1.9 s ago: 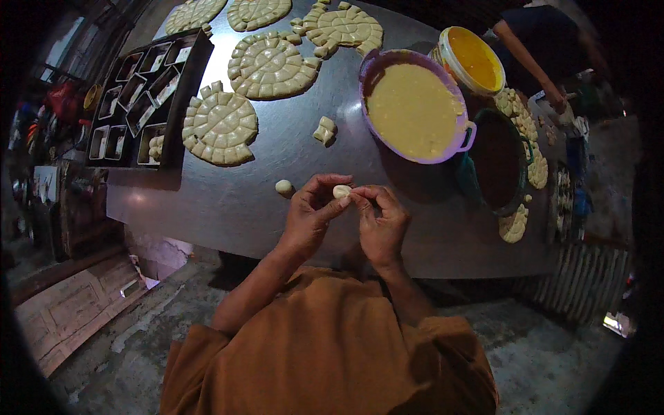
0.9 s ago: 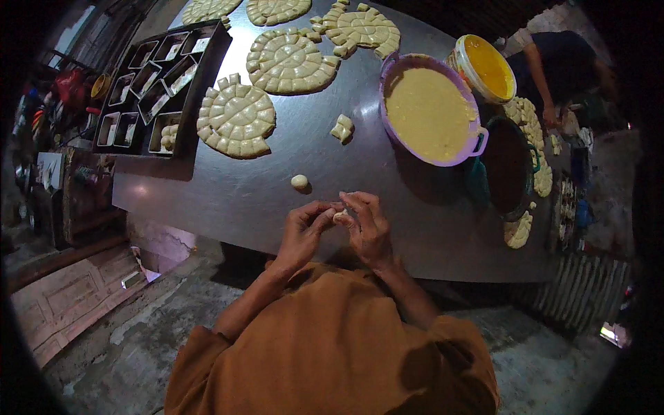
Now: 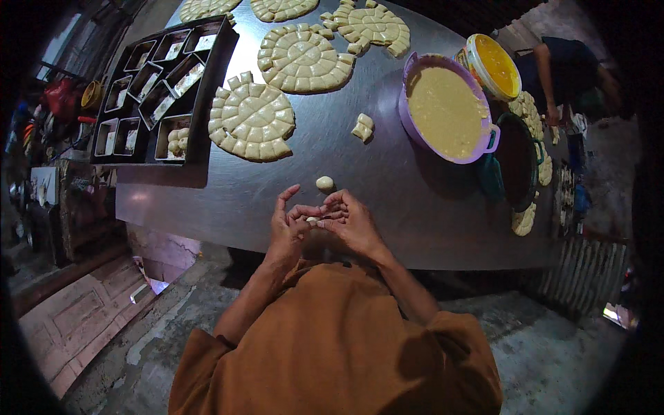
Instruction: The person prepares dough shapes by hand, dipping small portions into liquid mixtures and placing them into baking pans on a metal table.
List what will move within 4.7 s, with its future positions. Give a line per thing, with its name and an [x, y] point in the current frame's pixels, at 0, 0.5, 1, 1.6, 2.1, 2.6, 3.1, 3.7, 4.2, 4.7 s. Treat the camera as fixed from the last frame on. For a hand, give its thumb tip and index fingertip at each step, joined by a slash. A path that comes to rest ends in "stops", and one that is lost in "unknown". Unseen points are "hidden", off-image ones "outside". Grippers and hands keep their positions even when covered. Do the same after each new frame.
small dough ball: [312, 221] [322, 195] stops
small dough piece: [361, 132] [361, 132] [362, 142] [327, 154] [371, 163] [404, 175] [456, 199] [497, 221] [507, 147] [505, 92]
small dough piece: [365, 121] [365, 121] [359, 131] [388, 193] [384, 158] stops
left hand: [314, 223]/[300, 188] [271, 195]/[268, 179] [325, 164]/[325, 153] [316, 161]/[316, 153] [358, 171]/[360, 162] [388, 179]/[392, 173] [427, 195]/[425, 170] [492, 227]/[488, 206] [409, 198]/[408, 197] [412, 200]/[416, 195]
right hand: [321, 219]/[323, 200] [325, 205]/[325, 190] [361, 138]/[363, 132] [401, 192]/[398, 184] [383, 183]/[385, 163] [400, 183]/[400, 171] [430, 201]/[420, 195] [480, 198]/[475, 190] [515, 81]/[508, 79] [508, 90]/[500, 88]

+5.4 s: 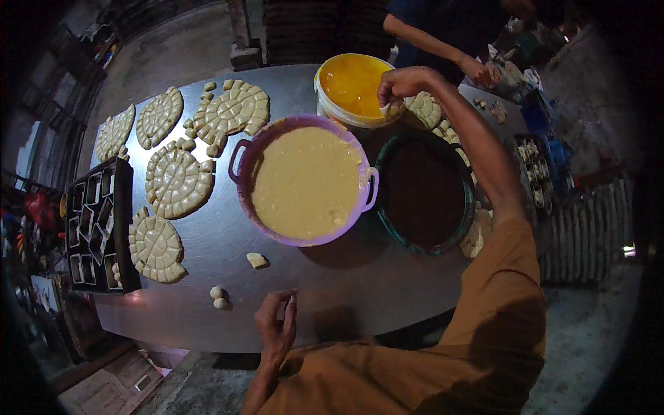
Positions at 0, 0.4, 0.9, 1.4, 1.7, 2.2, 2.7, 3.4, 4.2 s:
small dough piece: [386, 109] [377, 110] [287, 260] [243, 316] [223, 316] [206, 325] [205, 341] [204, 320] [210, 314]
left hand: [290, 300]/[292, 295] [288, 300]/[291, 295] [276, 286]/[294, 276] [229, 315]/[243, 308] [216, 308]/[223, 298] [217, 314]/[215, 307] [213, 315]/[225, 310] [217, 313]/[220, 293] [218, 300]/[226, 289]
right hand: [398, 101]/[380, 107] [385, 107]/[368, 109] [312, 266]/[295, 206] [269, 319]/[267, 272] [253, 320]/[243, 308] [242, 328]/[218, 320] [238, 333]/[233, 325] [229, 318]/[218, 306] [232, 319]/[217, 314]

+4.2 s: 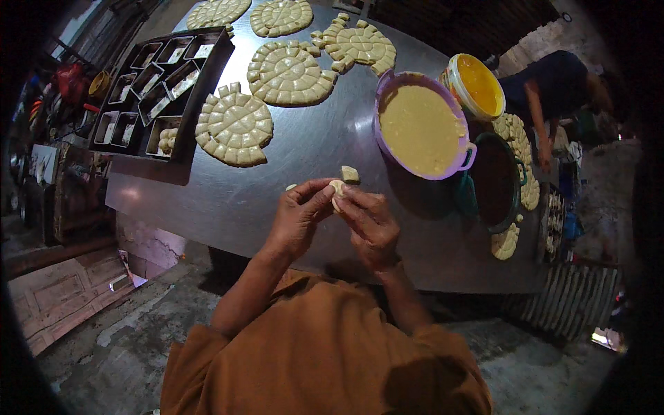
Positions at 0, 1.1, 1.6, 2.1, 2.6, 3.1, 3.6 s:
small dough piece: [337, 193] [300, 237] [306, 205] stops
small dough piece: [350, 173] [350, 173] [350, 173] [345, 173] [392, 194] [456, 227] [433, 171]
left hand: [329, 189]/[336, 183] [303, 245]/[295, 201] [242, 204]/[241, 180] [288, 204]/[291, 193] [392, 229]/[401, 219] [401, 254]/[399, 250] [355, 228]/[356, 228]
right hand: [340, 212]/[339, 197] [315, 236]/[313, 224] [315, 217]/[310, 206] [346, 177]/[347, 171] [361, 241]/[354, 236] [461, 237]/[460, 232] [439, 171]/[428, 168]

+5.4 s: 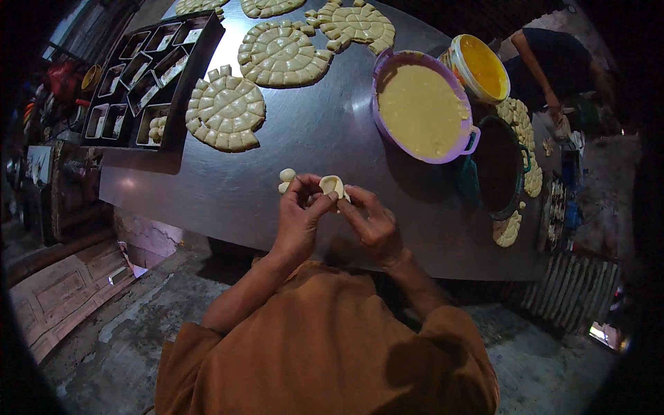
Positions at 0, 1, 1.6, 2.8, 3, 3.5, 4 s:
small dough piece: [332, 187] [324, 191] [329, 185] [316, 227] [308, 224] [315, 175] [303, 177]
left hand: [333, 194]/[323, 181] [315, 183]/[325, 178] [324, 188]/[329, 176] [312, 230]/[313, 224] [309, 226]/[302, 197] [279, 198]/[268, 169] [266, 199]/[266, 190]
right hand: [350, 212]/[339, 198] [333, 207]/[323, 185] [336, 190]/[337, 181] [319, 225]/[319, 224] [318, 222]/[319, 220] [320, 181]/[317, 171] [312, 183]/[307, 174]

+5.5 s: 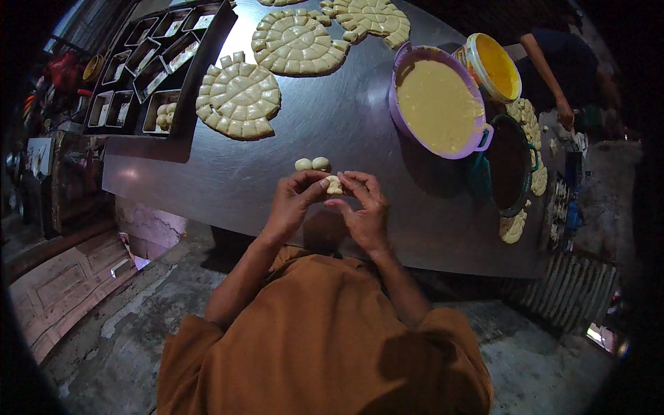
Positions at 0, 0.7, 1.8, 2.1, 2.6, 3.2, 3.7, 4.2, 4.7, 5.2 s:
small dough ball: [301, 178] [301, 178] [301, 178] [301, 178] [303, 178] [304, 179] [303, 180] [303, 179] [310, 183] [222, 125]
small dough piece: [333, 186] [319, 198] [319, 206] [323, 184] [322, 180] [321, 181] [321, 185] hidden hidden hidden
left hand: [326, 181]/[331, 178] [317, 197]/[319, 191] [321, 212]/[314, 183] [302, 194]/[297, 168] [309, 189]/[303, 166] [308, 189]/[305, 160] [283, 181]/[274, 164] [255, 182]/[252, 176] [197, 186]/[196, 182] [207, 184]/[204, 180]
right hand: [337, 192]/[341, 177] [326, 210]/[322, 200] [325, 201]/[323, 191] [326, 190]/[326, 178] [330, 167]/[329, 156] [327, 171]/[320, 156] [320, 177]/[319, 160] [291, 195]/[300, 158] [304, 185]/[310, 168] [212, 118]/[213, 100]

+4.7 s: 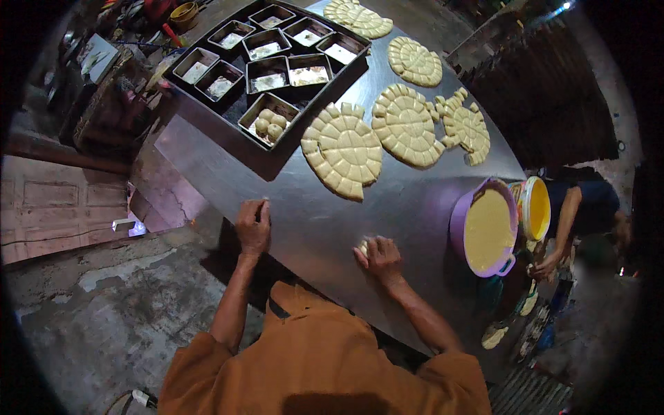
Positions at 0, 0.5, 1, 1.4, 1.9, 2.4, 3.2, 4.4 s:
small dough ball: [363, 250] [313, 162] [265, 82] [266, 83] [266, 83] hidden hidden hidden
small dough piece: hidden hidden hidden [370, 188] [376, 230] [383, 254] [443, 321] [503, 302]
left hand: [265, 205]/[265, 201] [275, 208]/[273, 203] [272, 209]/[272, 205] [283, 213]/[285, 203] [332, 206]/[339, 188] [356, 241]/[364, 230] [453, 326]/[455, 319] [395, 246]/[396, 245]
right hand: [358, 250]/[371, 239] [320, 158]/[327, 141] [261, 93]/[259, 72] [362, 179]/[367, 174] [380, 234]/[382, 231] [386, 259]/[388, 248] [437, 329]/[435, 312] [506, 306]/[504, 296]

